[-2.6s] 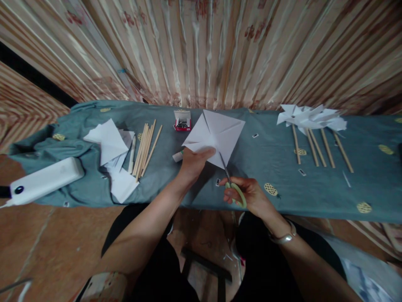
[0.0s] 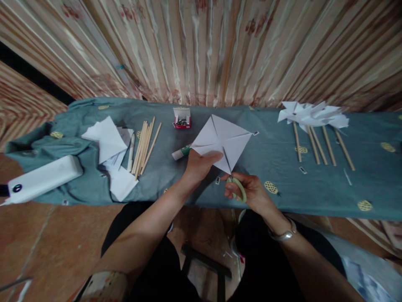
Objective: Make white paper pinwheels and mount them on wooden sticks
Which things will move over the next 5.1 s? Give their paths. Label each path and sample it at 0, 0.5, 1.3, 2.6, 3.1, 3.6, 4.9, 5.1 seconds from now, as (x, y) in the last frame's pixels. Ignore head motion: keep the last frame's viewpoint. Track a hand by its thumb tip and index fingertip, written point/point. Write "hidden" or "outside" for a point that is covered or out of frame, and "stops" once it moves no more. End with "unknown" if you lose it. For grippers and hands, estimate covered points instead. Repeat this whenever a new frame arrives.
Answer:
white paper square with diagonal cuts: (222, 143) (222, 143) (223, 144) (226, 163) stops
green-handled scissors: (232, 177) (231, 177) (232, 177) (260, 166) (257, 164) hidden hidden hidden
green and white glue stick: (185, 151) (185, 151) (185, 151) (185, 151) (186, 149) (190, 148) (223, 146) (222, 146)
white glue stick cap: (177, 154) (177, 154) (177, 154) (177, 154) (176, 155) (182, 155) (190, 159) (190, 159)
left hand: (224, 153)/(219, 147) (224, 154)/(218, 147) (224, 155)/(219, 150) (222, 171)/(221, 161) (184, 155)/(186, 146) (189, 158)/(191, 151) (224, 186)/(226, 170) (224, 186)/(226, 170)
right hand: (222, 187)/(222, 184) (223, 185)/(223, 184) (222, 186)/(224, 185) (263, 176)/(268, 168) (262, 174)/(263, 165) (236, 163)/(237, 151) (230, 155)/(233, 151) (227, 155)/(233, 151)

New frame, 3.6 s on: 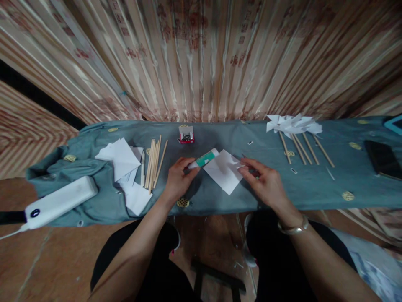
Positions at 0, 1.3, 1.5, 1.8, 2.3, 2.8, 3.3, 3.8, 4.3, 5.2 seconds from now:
green and white glue stick: (205, 159) (232, 157) (231, 157) (228, 156) (225, 158) (224, 160) (225, 160) (231, 157) (229, 158) (239, 153)
left hand: (198, 168)/(198, 162) (230, 191)/(230, 177) stops
right hand: (240, 169)/(239, 159) (233, 163)/(235, 159) (231, 163)/(235, 159) (229, 162)/(234, 159) (226, 165)/(230, 160) (225, 167)/(229, 163) (228, 168)/(232, 164) (233, 162)/(235, 157) (231, 164)/(234, 159) (249, 149)/(246, 155)

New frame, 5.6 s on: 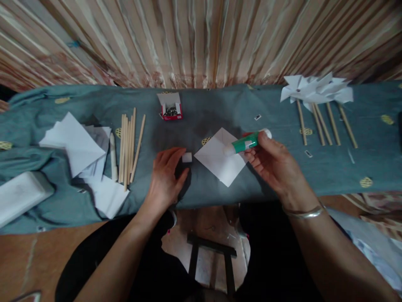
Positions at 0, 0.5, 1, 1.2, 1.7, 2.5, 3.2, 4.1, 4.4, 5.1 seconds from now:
green and white glue stick: (249, 142) (226, 152) (222, 154) (220, 153) (219, 152) (213, 155) (208, 158) (171, 162) stops
white glue stick cap: (187, 157) (192, 160) (205, 165) (205, 163) (193, 158) (185, 150) (191, 154) (186, 170) stops
left hand: (186, 167)/(187, 150) (196, 168)/(192, 157) (211, 175)/(205, 157) (213, 172)/(208, 158) (202, 166)/(195, 151) (185, 151)/(182, 153) (194, 160)/(189, 154) (183, 166)/(178, 147) (218, 178)/(223, 171) (223, 182)/(228, 176)
right hand: (258, 132)/(249, 137) (236, 149)/(235, 147) (232, 151)/(228, 150) (228, 151)/(223, 151) (231, 149)/(227, 146) (222, 155)/(221, 151) (219, 158)/(218, 155) (239, 172)/(231, 165) (237, 180)/(228, 167) (233, 178)/(232, 179)

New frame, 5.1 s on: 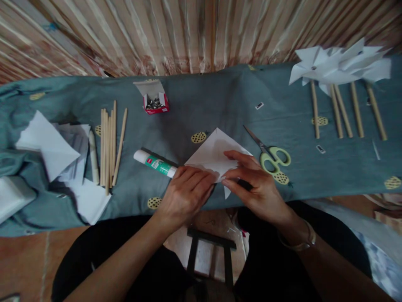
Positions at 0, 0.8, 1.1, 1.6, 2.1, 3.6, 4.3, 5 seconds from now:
white paper square with diagonal cuts: (219, 160) (220, 161) (224, 166) (226, 175) (226, 175) (224, 175) (223, 175) (221, 179)
left hand: (213, 186)/(218, 179) (207, 182)/(218, 163) (206, 185)/(218, 163) (206, 197)/(223, 191) (212, 203)/(229, 191) (212, 206)/(230, 194) (210, 205)/(230, 192) (199, 188)/(216, 179)
right hand: (225, 181)/(223, 182) (235, 196)/(230, 174) (231, 208)/(228, 182) (237, 207)/(227, 205) (238, 193)/(235, 190) (237, 189)/(226, 181) (238, 193)/(224, 182) (254, 192)/(240, 179)

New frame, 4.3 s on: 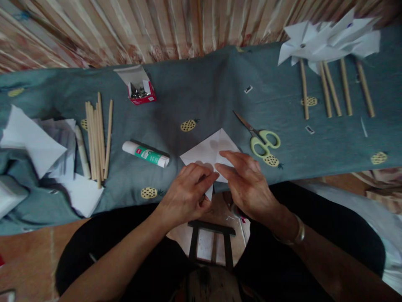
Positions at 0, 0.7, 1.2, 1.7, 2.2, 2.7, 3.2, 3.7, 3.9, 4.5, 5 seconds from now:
white paper square with diagonal cuts: (213, 160) (211, 165) (205, 164) (204, 164) (204, 164) (203, 164) (203, 165) (203, 162) (203, 161) (205, 163) (204, 165)
left hand: (203, 192)/(221, 177) (190, 175)/(206, 164) (193, 186)/(205, 179) (200, 196)/(213, 186) (202, 197)/(214, 187) (202, 198)/(214, 186) (193, 187)/(201, 158) (197, 188)/(210, 159) (198, 187)/(210, 159) (202, 179)/(209, 152) (196, 171)/(199, 142)
right hand: (229, 177)/(214, 168) (244, 175)/(229, 163) (231, 188)/(223, 178) (227, 188)/(219, 188) (218, 175)/(213, 176) (216, 170)/(211, 166) (215, 169)/(208, 165) (216, 168)/(212, 169) (216, 168)/(213, 169) (219, 175)/(205, 178) (220, 178)/(204, 173)

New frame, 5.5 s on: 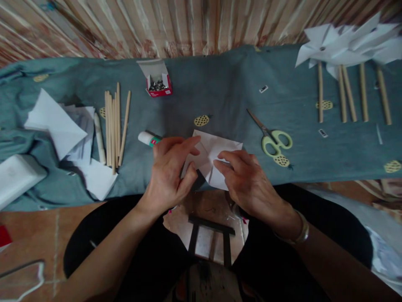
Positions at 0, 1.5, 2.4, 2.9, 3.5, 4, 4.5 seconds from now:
white paper square with diagonal cuts: (212, 159) (230, 150) (229, 153) (228, 152) stops
left hand: (195, 163)/(205, 142) (209, 176)/(223, 165) (231, 183)/(236, 179) (227, 185)/(231, 180) (228, 185)/(233, 179) (228, 184)/(236, 175) (229, 183)/(237, 174)
right hand: (228, 172)/(214, 168) (249, 156)/(250, 173) (244, 181)/(235, 170) (241, 174)/(236, 177) (238, 161)/(237, 158) (238, 158)/(237, 156) (239, 157)/(236, 157)

